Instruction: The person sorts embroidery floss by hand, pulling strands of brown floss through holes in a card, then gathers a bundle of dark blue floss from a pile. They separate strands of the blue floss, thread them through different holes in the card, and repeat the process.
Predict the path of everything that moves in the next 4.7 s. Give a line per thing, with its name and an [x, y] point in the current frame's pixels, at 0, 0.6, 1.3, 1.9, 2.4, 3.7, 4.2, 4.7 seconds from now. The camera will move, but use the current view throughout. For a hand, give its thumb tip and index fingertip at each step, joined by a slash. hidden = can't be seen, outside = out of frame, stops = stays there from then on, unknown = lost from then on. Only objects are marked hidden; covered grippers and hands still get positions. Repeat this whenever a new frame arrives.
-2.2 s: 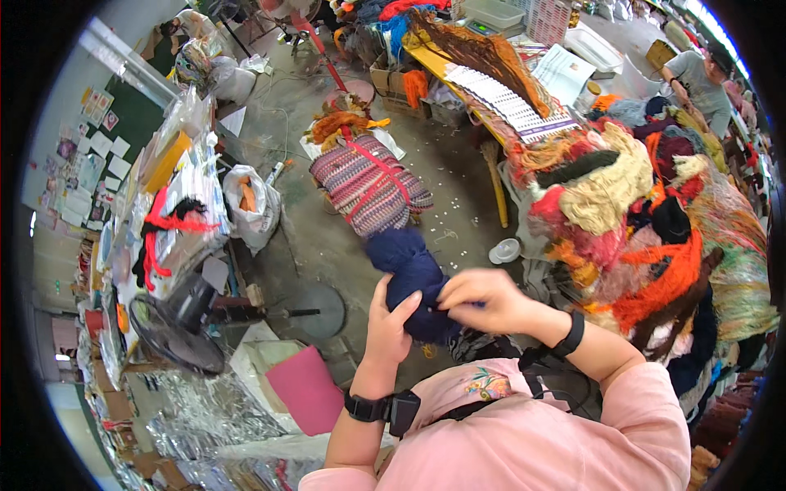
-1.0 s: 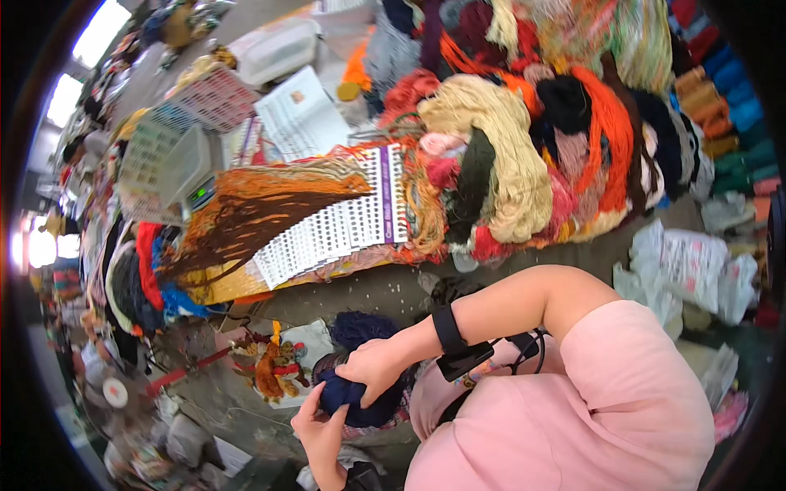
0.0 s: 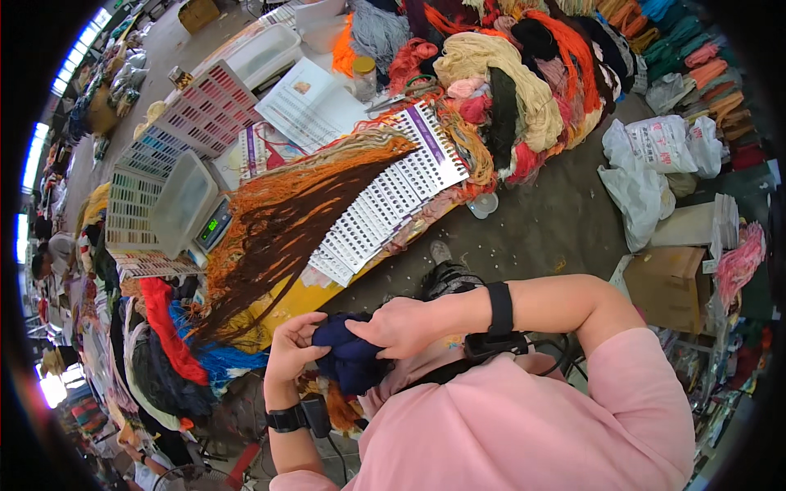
navy blue floss bundle: [348, 352] [310, 298] [302, 317] [242, 370] [215, 423] [233, 357] [240, 350] [267, 332]
left hand: [328, 350]/[327, 319] [300, 309]/[292, 285] [244, 330]/[270, 277] [238, 401]/[238, 371] [182, 455]/[190, 454] [206, 376]/[206, 373] [245, 342]/[258, 313] [281, 316]/[294, 291]
right hand: [387, 354]/[357, 325] [365, 283]/[321, 235] [350, 335]/[343, 343] [374, 217]/[356, 218] [215, 262]/[201, 262] outside [275, 316]/[269, 311] [297, 310]/[291, 315]

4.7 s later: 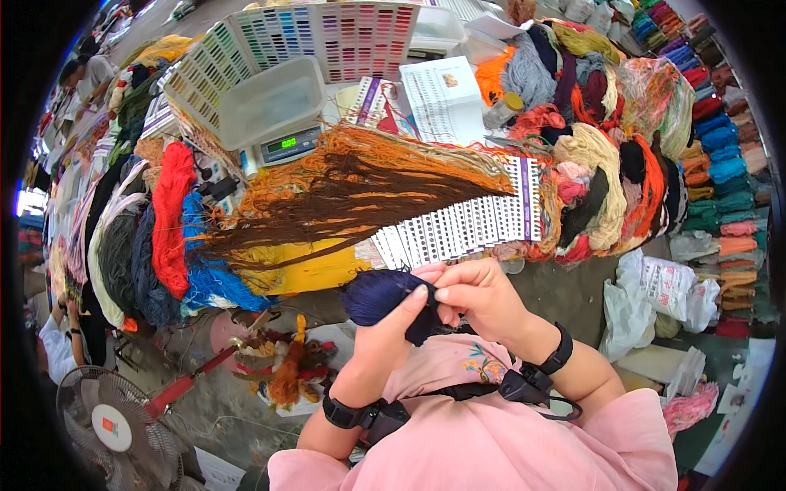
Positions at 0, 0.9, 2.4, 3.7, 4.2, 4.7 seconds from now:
navy blue floss bundle: [384, 298] [408, 303] [397, 299] [335, 292] [269, 330] [351, 273]
navy floss strands: hidden hidden hidden [459, 243] [532, 176] [445, 212]
left hand: [421, 290]/[436, 270] [424, 284]/[452, 269] [420, 279]/[435, 272] [301, 289]/[301, 297] [244, 335]/[243, 342] [379, 257]/[379, 262]
right hand: [443, 292]/[432, 294] [471, 280]/[458, 276] [451, 284]/[448, 287] [510, 193]/[504, 194] [594, 134]/[597, 135] [389, 244]/[388, 240]

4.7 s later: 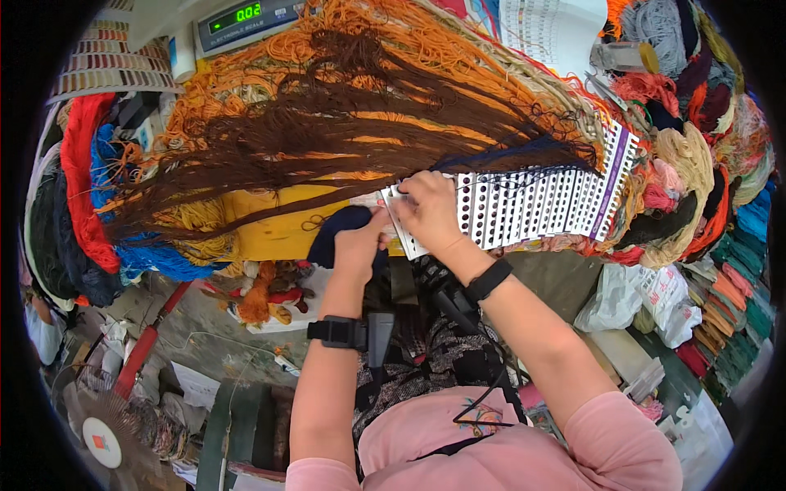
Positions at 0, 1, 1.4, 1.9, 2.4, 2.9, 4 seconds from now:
navy blue floss bundle: [340, 233] [334, 228] [190, 273] [288, 361] [380, 412] [467, 374] [497, 434]
navy floss strands: [497, 155] [463, 176] [261, 209] [229, 202] stops
white punched floss card: [405, 222] [395, 234] [417, 227] stops
left hand: [389, 214]/[387, 218] [371, 223]/[372, 233] [127, 260]/[132, 263] [246, 357]/[265, 335] [373, 411]/[422, 350] [502, 350]/[531, 312] [514, 416]/[555, 359]
right hand: [408, 199]/[409, 192] [407, 209]/[395, 201] [368, 215]/[376, 184] [360, 302]/[366, 289] [415, 393]/[403, 395] [531, 345]/[517, 351] [582, 390]/[548, 398]

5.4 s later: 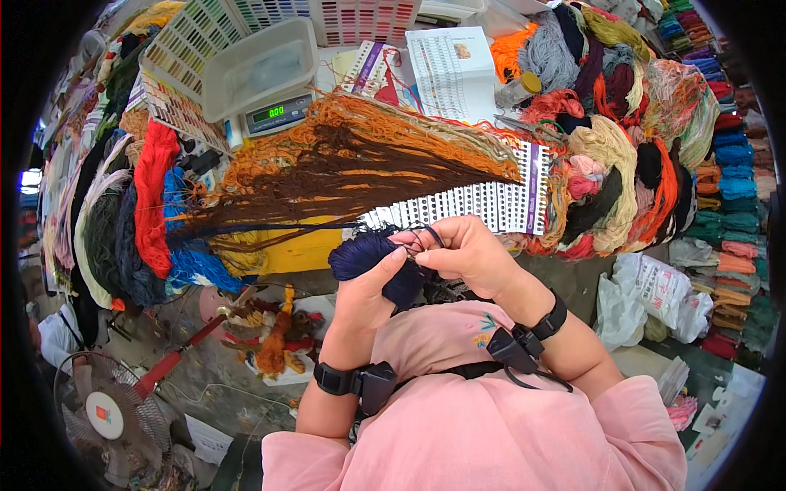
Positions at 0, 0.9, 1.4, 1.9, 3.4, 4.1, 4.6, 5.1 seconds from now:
navy blue floss bundle: [375, 260] [281, 300] [223, 369] [182, 385] [225, 319] [344, 284] [308, 283] [392, 278]
left hand: [402, 253]/[409, 237] [273, 296]/[276, 303] [220, 410]/[244, 399] unknown
right hand: [422, 256]/[410, 252] [454, 202]/[450, 204] [262, 350]/[211, 304] [384, 228]/[374, 204] [709, 148]/[706, 138] [421, 317]/[416, 331] unknown

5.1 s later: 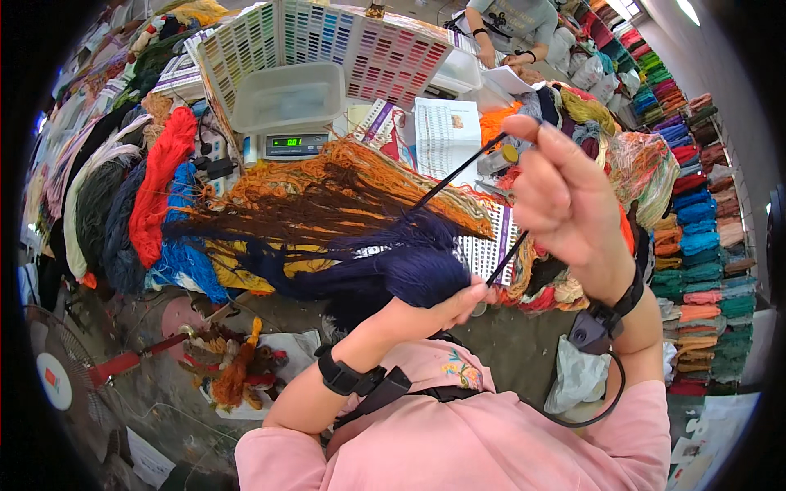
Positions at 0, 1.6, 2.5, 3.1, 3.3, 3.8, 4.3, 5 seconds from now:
navy blue floss bundle: [411, 273] [374, 296] [390, 288] [385, 289] [376, 280] [266, 308] [329, 276] [339, 269]
navy floss strands: hidden [415, 304] [417, 299] [418, 308] [442, 257] [508, 237] [445, 252] [430, 259]
left hand: [474, 288]/[483, 291] [418, 296]/[424, 294] [418, 282]/[431, 290] [404, 289]/[427, 297] [380, 284]/[381, 303] [263, 296]/[275, 290] [357, 280]/[352, 286] [338, 260]/[345, 259]
right hand: [550, 130]/[508, 122] [440, 304]/[427, 307] [449, 298]/[435, 298] [460, 297]/[454, 306] [504, 228]/[500, 227] [542, 209]/[537, 206] [382, 265]/[381, 258] [374, 275]/[372, 264]

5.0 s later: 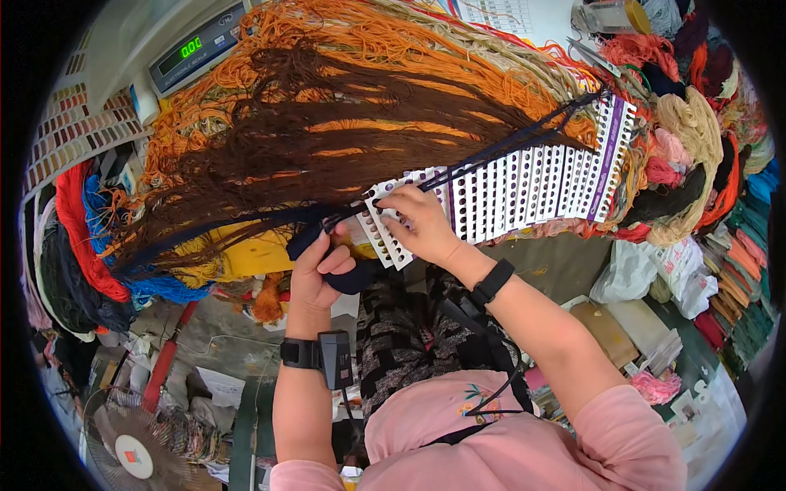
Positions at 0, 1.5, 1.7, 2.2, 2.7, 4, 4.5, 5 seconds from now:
navy blue floss bundle: [325, 248] [162, 313] [167, 385] hidden hidden outside outside outside
navy floss strands: [485, 157] [237, 221] [200, 236] stops
white punched floss card: [387, 228] [378, 228] [387, 225] [388, 200] [390, 177] stops
left hand: [320, 231]/[332, 224] [117, 320]/[121, 309] [121, 419]/[118, 407] unknown
right hand: [391, 220]/[387, 203] [370, 221]/[364, 189] [381, 219]/[372, 184] unknown

